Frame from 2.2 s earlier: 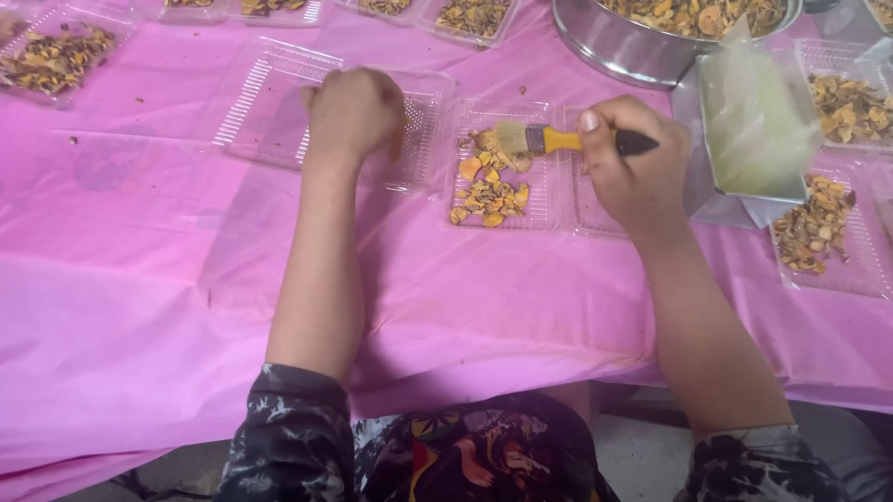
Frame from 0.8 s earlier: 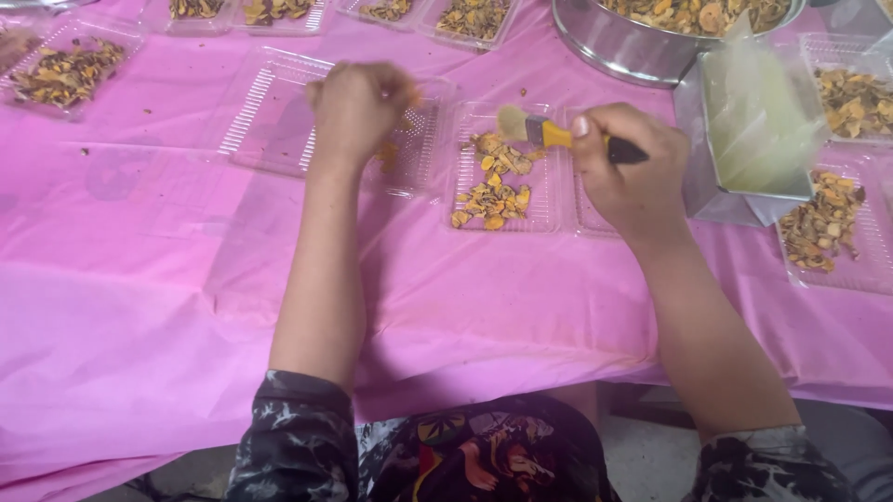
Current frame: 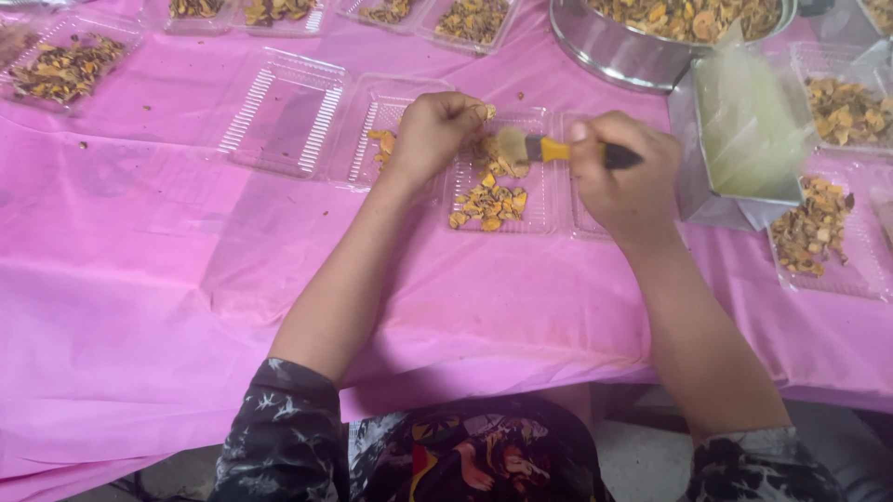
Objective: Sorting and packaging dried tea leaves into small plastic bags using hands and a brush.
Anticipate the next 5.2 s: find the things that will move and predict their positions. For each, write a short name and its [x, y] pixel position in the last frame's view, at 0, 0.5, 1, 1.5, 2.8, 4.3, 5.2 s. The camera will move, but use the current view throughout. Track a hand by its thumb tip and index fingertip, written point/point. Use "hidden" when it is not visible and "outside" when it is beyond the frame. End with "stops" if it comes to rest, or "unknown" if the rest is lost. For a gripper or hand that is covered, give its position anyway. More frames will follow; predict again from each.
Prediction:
brush with yellow and black handle: [565, 149] [571, 137] [557, 149] [547, 157] [562, 146] [591, 129] [585, 130]
dried orange slice: hidden hidden hidden hidden [478, 107] [498, 108] hidden
left hand: [479, 114]/[470, 134] [413, 121]/[427, 141] [476, 128]/[493, 121] [482, 99]/[482, 86] [472, 103]/[466, 124] [494, 110]/[503, 99] [473, 191]/[485, 190]
right hand: [580, 125]/[577, 152] [581, 117]/[575, 137] [569, 125]/[564, 144] [553, 143]/[551, 155] [567, 133]/[565, 143] [618, 106]/[603, 138] [605, 103]/[596, 126]

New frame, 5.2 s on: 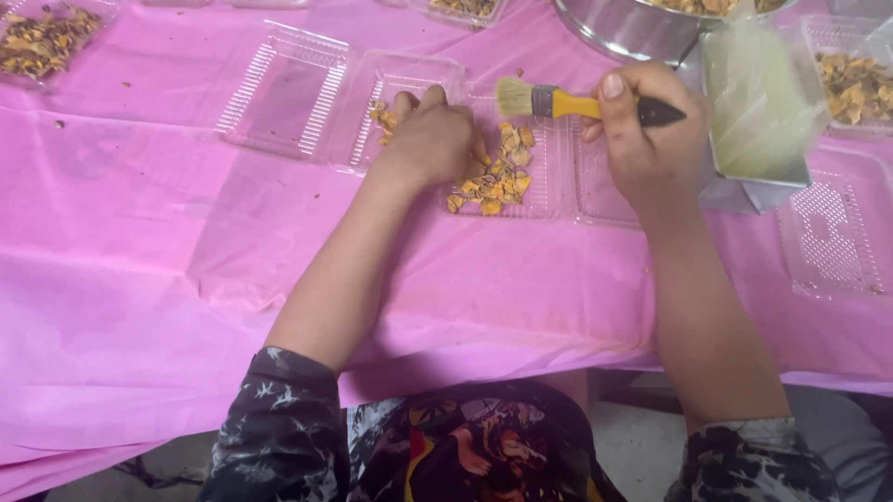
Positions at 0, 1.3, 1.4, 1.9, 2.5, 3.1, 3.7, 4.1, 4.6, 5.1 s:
brush with yellow and black handle: [589, 106] [587, 98] [585, 101] [592, 101] [585, 112] [558, 137] [583, 111] [582, 111] [561, 140] [580, 118]
left hand: [470, 171]/[483, 171] [469, 161]/[472, 165] [453, 162]/[471, 168] [484, 76]/[488, 65] [477, 141]/[466, 148] [479, 66]/[484, 60] [486, 146]/[477, 137] [482, 157]/[484, 170] [482, 66]/[487, 81] [365, 102]/[392, 83]
right hand: [610, 76]/[600, 101] [599, 77]/[595, 99] [599, 79]/[593, 99] [626, 90]/[606, 107] [602, 85]/[595, 110] [565, 113]/[564, 138] [599, 88]/[591, 110] [600, 86]/[590, 106] [571, 114]/[574, 138] [597, 92]/[591, 121]

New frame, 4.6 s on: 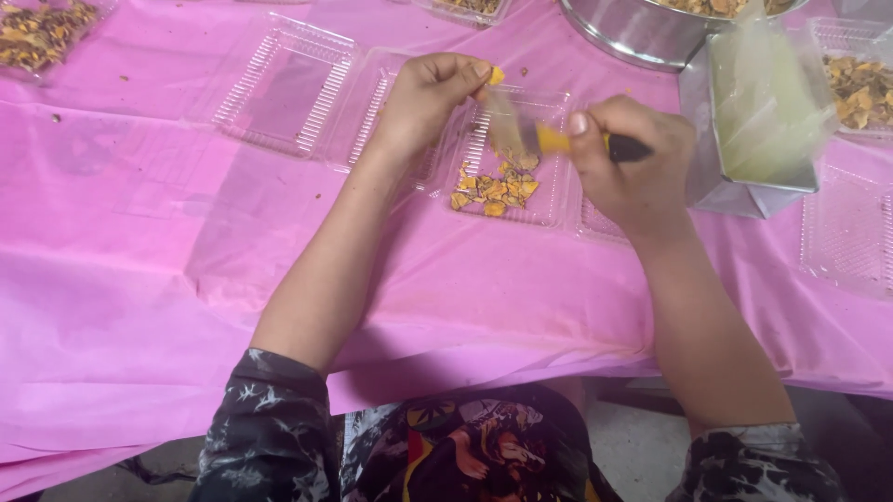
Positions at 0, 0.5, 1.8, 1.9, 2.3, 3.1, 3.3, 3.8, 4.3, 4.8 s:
brush with yellow and black handle: [568, 142] [588, 120] [600, 129] [586, 120] [604, 111] [579, 123] [596, 116] [604, 131] [597, 129] [597, 130]
dried orange slice: hidden hidden hidden hidden hidden [490, 95] [491, 98] [502, 111] hidden hidden
left hand: [488, 65]/[492, 80] [368, 99]/[395, 81] [500, 90]/[509, 87] [500, 92]/[514, 84] [423, 118]/[413, 120] [490, 88]/[495, 79] [492, 92]/[490, 86] [502, 107]/[504, 73] [412, 116]/[408, 141] [482, 177]/[488, 190]
right hand: [580, 115]/[581, 140] [606, 93]/[599, 123] [624, 94]/[614, 139] [612, 107]/[598, 133] [620, 89]/[612, 112] [584, 122]/[580, 137] [629, 105]/[604, 141] [629, 100]/[619, 136] [608, 97]/[604, 127] [607, 98]/[606, 127]

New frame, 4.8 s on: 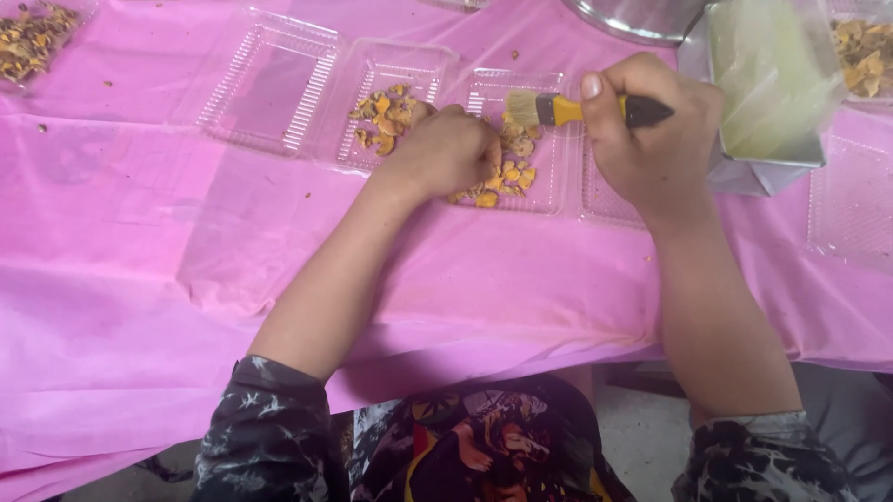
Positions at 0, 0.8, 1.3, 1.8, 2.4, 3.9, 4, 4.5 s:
brush with yellow and black handle: [586, 110] [581, 112] [583, 114] [600, 104] [593, 109] [576, 112] [565, 118] [588, 88]
dried orange slice: hidden hidden hidden hidden hidden [493, 149] [490, 139] [474, 76]
left hand: [473, 166]/[480, 179] [401, 114]/[395, 132] [458, 156]/[465, 170] [484, 101]/[487, 121] [484, 149]/[495, 160] [476, 144]/[480, 155] [474, 111]/[498, 113] [472, 67]/[485, 58]
right hand: [595, 76]/[596, 106] [588, 80]/[582, 107] [593, 78]/[594, 112] [624, 73]/[619, 112] [612, 78]/[607, 110] [593, 79]/[587, 109] [585, 94]/[579, 132] [633, 70]/[595, 104]

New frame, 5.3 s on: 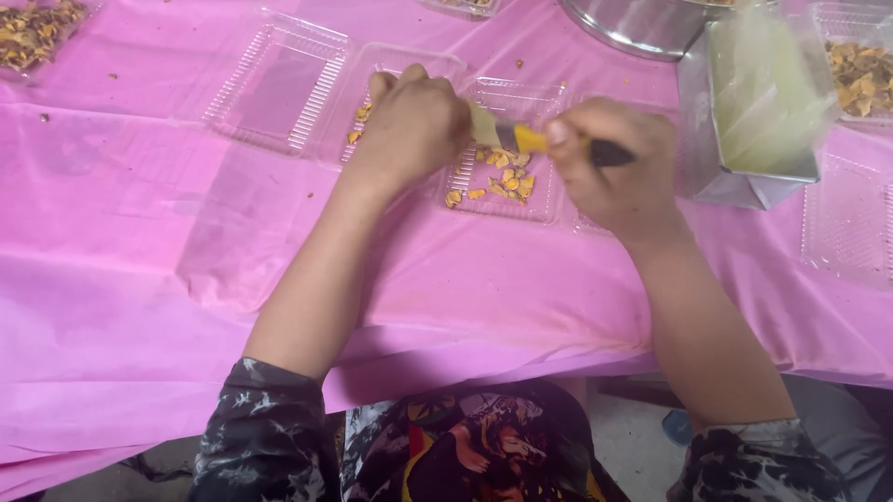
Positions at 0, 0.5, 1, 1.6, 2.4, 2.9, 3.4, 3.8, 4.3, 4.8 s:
brush with yellow and black handle: [547, 142] [545, 128] [562, 132] [568, 127] [587, 119] [594, 115] [593, 126] [571, 124] [561, 127] [583, 116]
left hand: [443, 131]/[435, 149] [444, 103]/[428, 117] [446, 194]/[443, 182] [478, 92]/[497, 93] [463, 182]/[464, 189] [484, 90]/[488, 103] [487, 93]/[498, 105] [417, 107]/[434, 123] [477, 75]/[479, 103] [409, 119]/[431, 137]
right hand: [552, 127]/[551, 142] [560, 123]/[557, 147] [566, 107]/[571, 127] [585, 100]/[582, 133] [601, 86]/[596, 121] [625, 85]/[603, 126] [623, 88]/[606, 139] [583, 93]/[576, 120] [571, 99]/[575, 131] [596, 81]/[589, 118]

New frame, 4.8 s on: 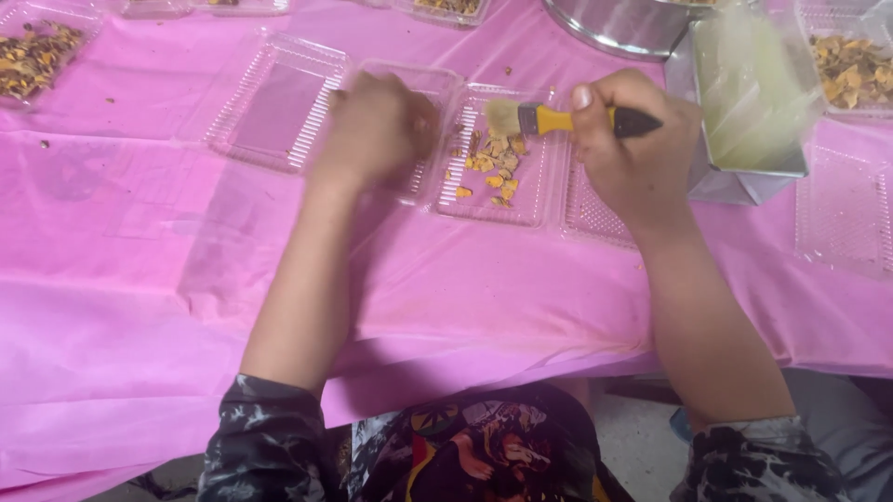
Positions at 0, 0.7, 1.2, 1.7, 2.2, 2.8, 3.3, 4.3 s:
brush with yellow and black handle: [572, 120] [571, 125] [572, 134] [581, 117] [592, 98] [563, 121] [585, 111] [598, 98]
left hand: [404, 130]/[426, 146] [467, 177]/[457, 195] [469, 83]/[476, 79] [486, 166]/[480, 172] [483, 93]/[484, 78] [478, 108]/[490, 89] [384, 125]/[409, 120] [475, 83]/[478, 81]
right hand: [582, 86]/[578, 122] [584, 91]/[583, 120] [589, 107]/[590, 114] [599, 83]/[599, 117] [634, 83]/[620, 91] [582, 84]/[578, 135] [603, 73]/[603, 110] [641, 78]/[625, 95]

